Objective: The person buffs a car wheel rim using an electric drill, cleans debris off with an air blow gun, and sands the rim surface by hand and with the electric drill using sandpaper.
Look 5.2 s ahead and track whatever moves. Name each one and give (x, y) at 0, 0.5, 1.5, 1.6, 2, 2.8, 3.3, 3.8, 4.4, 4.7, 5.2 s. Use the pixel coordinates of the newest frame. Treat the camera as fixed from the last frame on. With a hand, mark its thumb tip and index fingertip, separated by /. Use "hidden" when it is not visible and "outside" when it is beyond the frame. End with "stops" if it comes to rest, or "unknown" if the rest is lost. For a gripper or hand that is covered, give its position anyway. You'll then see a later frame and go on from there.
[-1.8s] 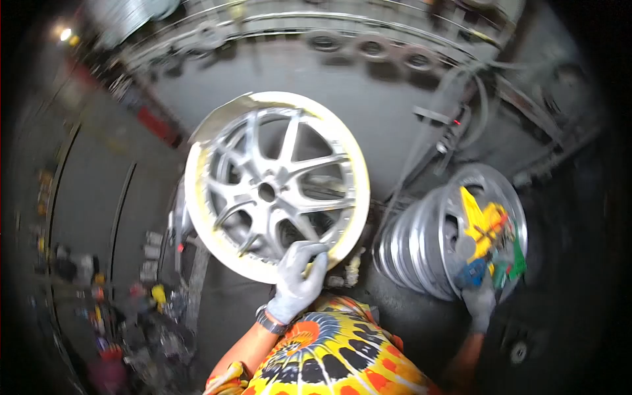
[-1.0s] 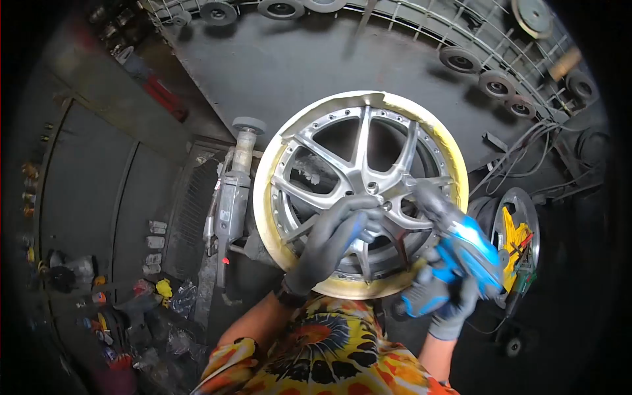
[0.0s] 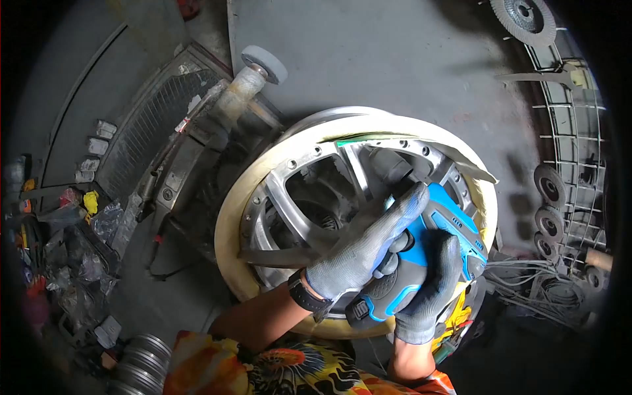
blue cordless drill: (427, 235) (424, 227) (425, 231) (426, 231) (424, 226) (422, 228) (434, 251) (437, 254) (424, 227) stops
left hand: (417, 189)/(419, 195) (411, 186)/(414, 190) (406, 232)/(419, 191) (410, 204)/(412, 196) (408, 186)/(418, 193) (407, 186)/(413, 203) (421, 263)/(438, 222) (418, 268)/(432, 221) (408, 185)/(413, 185) (410, 185)/(412, 180) (409, 187)/(413, 187)
right hand: (450, 240)/(419, 218) (450, 237)/(425, 212) (450, 247)/(428, 233) (450, 243)/(428, 230) (443, 247)/(419, 222) (439, 249)/(415, 223) (425, 283)/(418, 251) (436, 284)/(423, 248) (439, 234)/(414, 210) (435, 238)/(413, 210) (433, 245)/(412, 217)

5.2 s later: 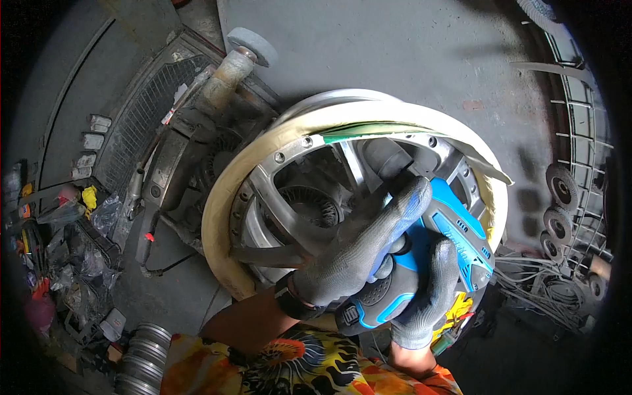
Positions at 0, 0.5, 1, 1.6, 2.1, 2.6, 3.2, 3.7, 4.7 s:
left hand: (414, 187)/(418, 183) (417, 190)/(420, 186) (419, 187)/(422, 191) (417, 182)/(423, 194) (416, 188)/(416, 186) (416, 186)/(418, 176) (421, 178)/(426, 203) (421, 183)/(426, 189) (423, 193)/(422, 195)
right hand: (439, 254)/(416, 218) (442, 256)/(424, 218) (443, 255)/(431, 220) (440, 249)/(422, 214) (440, 251)/(420, 216) (442, 250)/(416, 216) (445, 249)/(419, 215) (441, 248)/(416, 213) (456, 289)/(437, 238)

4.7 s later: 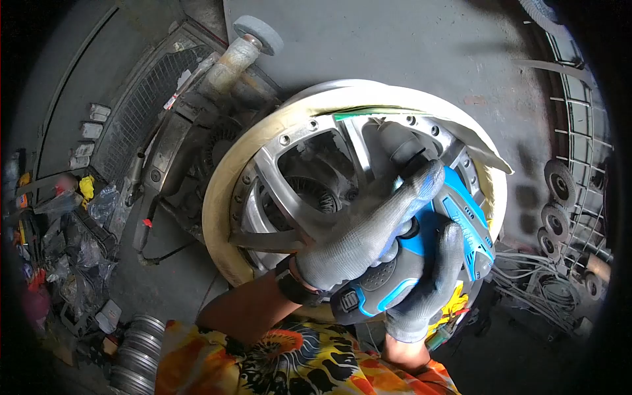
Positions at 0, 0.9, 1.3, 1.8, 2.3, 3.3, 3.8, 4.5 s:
blue cordless drill: (433, 219) (433, 220) (431, 222) (431, 219) (439, 219) (455, 246) (433, 246) (415, 237)
left hand: (428, 175)/(424, 181) (434, 166)/(434, 182) (433, 172)/(434, 186) (436, 169)/(435, 189) (441, 170)/(436, 190) (472, 202)/(468, 205) (440, 209)/(441, 203) (441, 184)/(427, 206)
right hand: (460, 272)/(441, 219) (439, 247)/(427, 208) (448, 265)/(439, 218) (461, 267)/(444, 219) (449, 257)/(434, 211) (431, 290)/(465, 264) (437, 301)/(439, 257) (417, 283)/(443, 249)

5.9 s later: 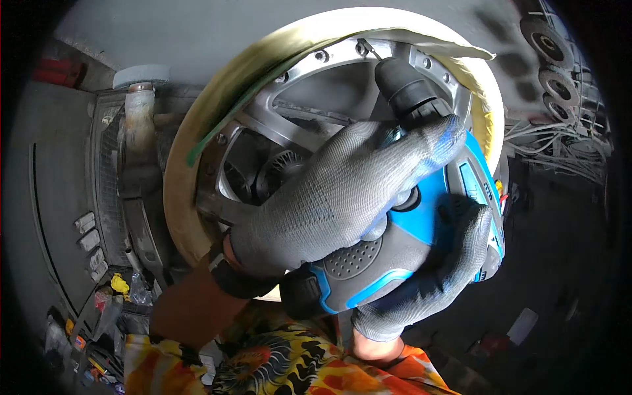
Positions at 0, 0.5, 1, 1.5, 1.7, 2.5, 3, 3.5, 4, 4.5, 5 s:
blue cordless drill: (434, 188) (419, 192) (408, 197) (450, 299) (436, 319) (455, 356) (459, 304) (459, 306) (340, 326) (284, 314) (283, 289)
silver wheel rim with taped edge: (334, 150) (334, 150) (334, 150) (334, 150) (344, 171) (355, 207) (426, 266) (371, 210) (354, 221) (342, 214) (342, 214)
gray sandpaper sheet with green edge: (326, 43) (326, 43) (326, 43) (326, 43) (326, 43) (326, 43) (326, 43) (200, 261) (199, 244) (216, 247) (216, 244)
left hand: (463, 123)/(444, 164) (418, 126)/(419, 146) (397, 137)/(405, 156) (229, 232)/(216, 209) (201, 204)/(181, 208) (273, 307)/(271, 291) (209, 334)/(165, 313) (181, 234)/(155, 217) (194, 270)/(150, 220) (179, 268)/(155, 240) (183, 267)/(165, 255)
right hand: (417, 245)/(464, 212) (417, 251)/(449, 220) (429, 247)/(429, 203) (468, 338)/(442, 266) (459, 342)/(434, 300) (459, 370)/(452, 345) (459, 314)/(443, 299) (466, 302)/(450, 287) (321, 350)/(311, 319) (257, 327)/(258, 313) (255, 309)/(272, 282)

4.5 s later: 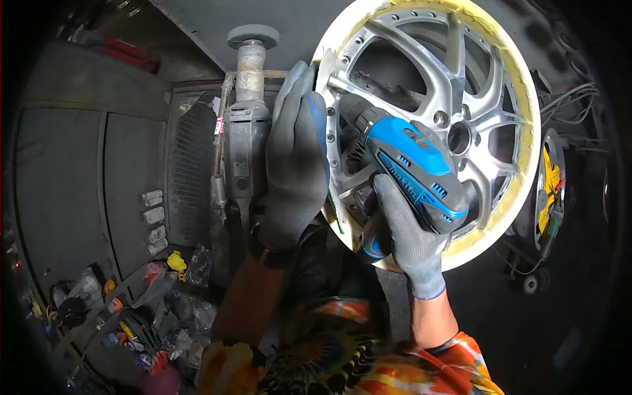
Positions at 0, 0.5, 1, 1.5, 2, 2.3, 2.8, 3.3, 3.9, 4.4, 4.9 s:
blue cordless drill: (407, 166) (399, 167) (395, 171) (399, 169) (403, 163) (406, 160) (410, 162) (401, 165) (399, 165) (410, 153) (400, 165)
left hand: (320, 111)/(308, 82) (307, 140)/(311, 97) (315, 126)/(313, 88) (319, 115)/(310, 85) (320, 135)/(309, 103) (309, 135)/(306, 99) (313, 134)/(308, 101) (319, 118)/(306, 80) (318, 128)/(302, 88) (314, 141)/(305, 99) (313, 143)/(305, 103)
right hand: (378, 193)/(382, 169) (367, 198)/(388, 161) (361, 211)/(370, 174) (372, 202)/(375, 176) (371, 203)/(380, 178) (376, 203)/(379, 174) (378, 202)/(381, 173) (365, 206)/(373, 178) (369, 202)/(378, 175) (382, 199)/(384, 172) (370, 199)/(389, 162)

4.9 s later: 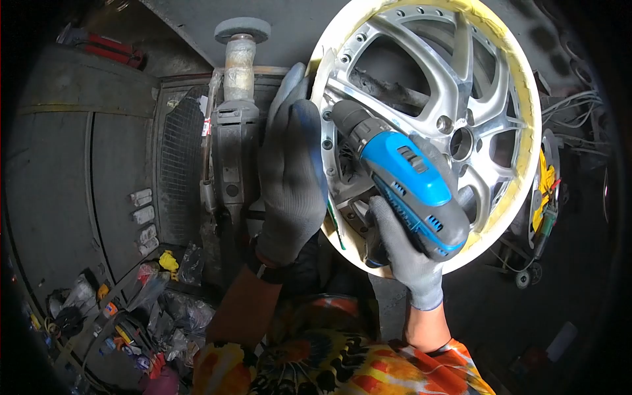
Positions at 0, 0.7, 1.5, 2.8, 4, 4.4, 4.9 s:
left hand: (310, 152)/(303, 110) (312, 139)/(304, 97) (308, 140)/(298, 97) (306, 132)/(301, 88) (316, 130)/(297, 98) stops
right hand: (371, 213)/(392, 173) (374, 210)/(381, 184) (369, 219)/(390, 175) (373, 217)/(394, 180) (369, 219)/(389, 185) (367, 217)/(389, 180) (372, 215)/(397, 173)

